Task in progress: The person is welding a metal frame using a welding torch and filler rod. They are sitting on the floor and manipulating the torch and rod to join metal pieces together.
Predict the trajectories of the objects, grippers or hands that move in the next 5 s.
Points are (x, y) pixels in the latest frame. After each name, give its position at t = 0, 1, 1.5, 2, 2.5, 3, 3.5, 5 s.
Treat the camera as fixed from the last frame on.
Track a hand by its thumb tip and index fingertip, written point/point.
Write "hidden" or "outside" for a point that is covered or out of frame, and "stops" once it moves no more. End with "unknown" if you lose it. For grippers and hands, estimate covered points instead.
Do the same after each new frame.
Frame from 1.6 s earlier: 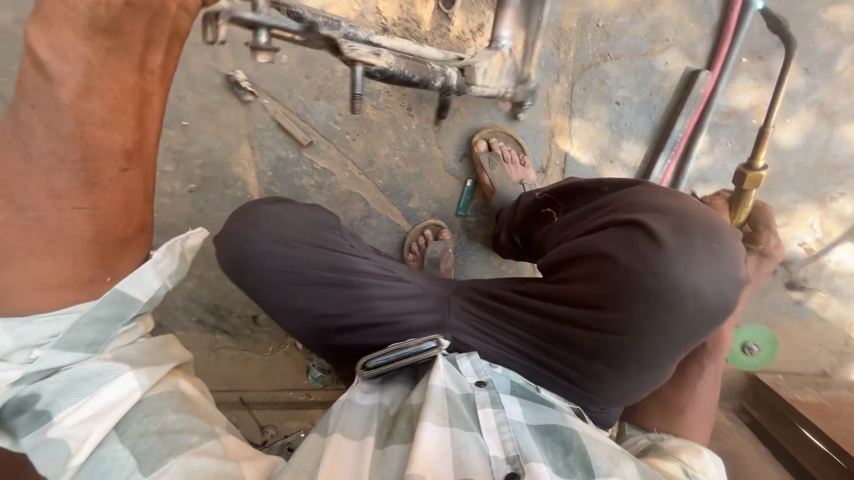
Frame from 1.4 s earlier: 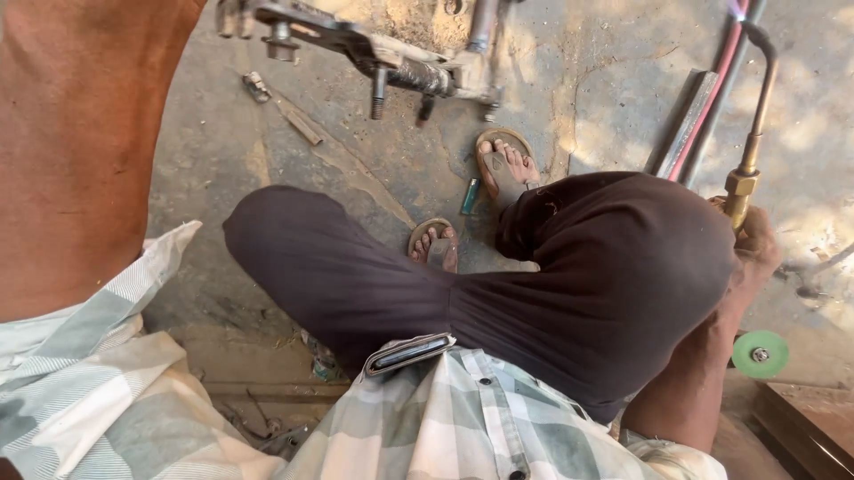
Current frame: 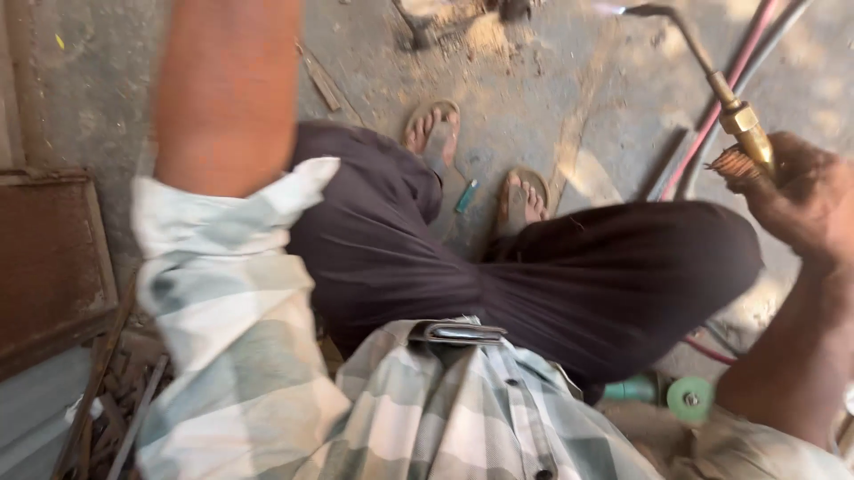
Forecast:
brass welding torch: (738, 120) (608, 33) (628, 31) (603, 25) (566, 44) (575, 62) (569, 74) (571, 75)
tubular metal frame: hidden outside outside (453, 28) (459, 1) stops
right hand: (721, 161)/(732, 162) (619, 77)/(642, 70) (635, 85)/(646, 69) (601, 68)/(635, 73) (567, 100)/(589, 91) (569, 119)/(604, 119) (568, 128)/(598, 127) (569, 127)/(597, 124)

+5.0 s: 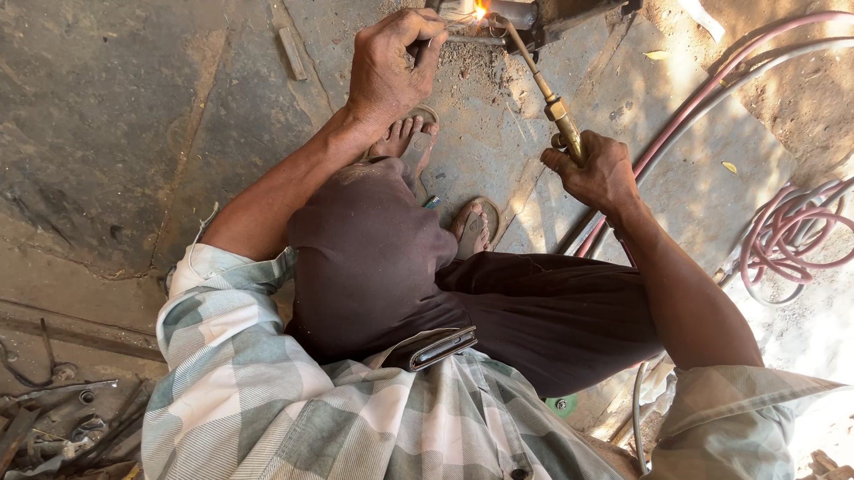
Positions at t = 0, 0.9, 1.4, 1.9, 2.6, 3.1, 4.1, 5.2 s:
thin filler rod: (455, 17) (455, 19) (456, 20) (459, 22) (462, 30) (467, 34) (465, 30) (467, 26)
right hand: (543, 158)/(563, 160) (548, 144)/(565, 142) (549, 145)/(567, 145) (551, 145)/(569, 148) (553, 146)/(566, 151) (550, 147)/(560, 158) (543, 144)/(552, 148) (542, 141)/(554, 140)

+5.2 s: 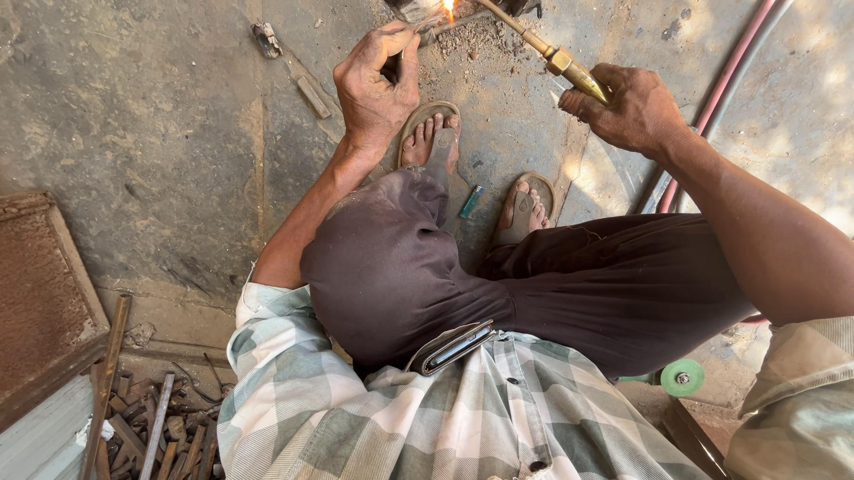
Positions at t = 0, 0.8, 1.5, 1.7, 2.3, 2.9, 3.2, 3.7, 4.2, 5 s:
brass welding torch: (559, 60) (559, 60) (560, 58) (561, 58) (564, 58) (568, 52) (569, 52) (574, 52) stops
left hand: (418, 42)/(412, 37) (418, 40)/(412, 36) (419, 41)/(411, 36) (419, 42)/(411, 37) (405, 34)/(400, 12) (407, 31)/(404, 25) (405, 29)/(407, 24) (410, 26)/(409, 26) stops
right hand: (563, 102)/(586, 94) (564, 101)/(586, 93) (563, 101)/(587, 94) (563, 101)/(586, 94) (565, 99)/(591, 99) (571, 95)/(595, 96) (570, 94)/(596, 96) (573, 93)/(601, 94) stops

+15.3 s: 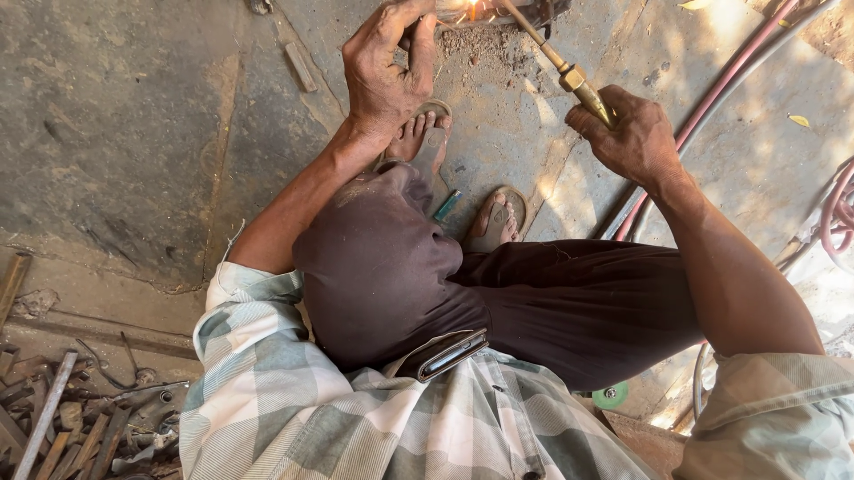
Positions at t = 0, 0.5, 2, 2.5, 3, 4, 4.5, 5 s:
brass welding torch: (571, 79) (575, 72) (685, 74) (630, 65) (627, 55) (690, 25) outside outside
tubular metal frame: (500, 12) (500, 12) (502, 39) hidden hidden (546, 35) (532, 25) outside
left hand: (429, 20)/(429, 4) (426, 19)/outside outside unknown
right hand: (570, 118)/(590, 122) (573, 113)/(592, 116) (663, 144)/(671, 118) (628, 111)/(663, 111) (621, 97)/(656, 98) (718, 150)/(729, 133) (741, 122)/(756, 97) (670, 75)/(663, 49)

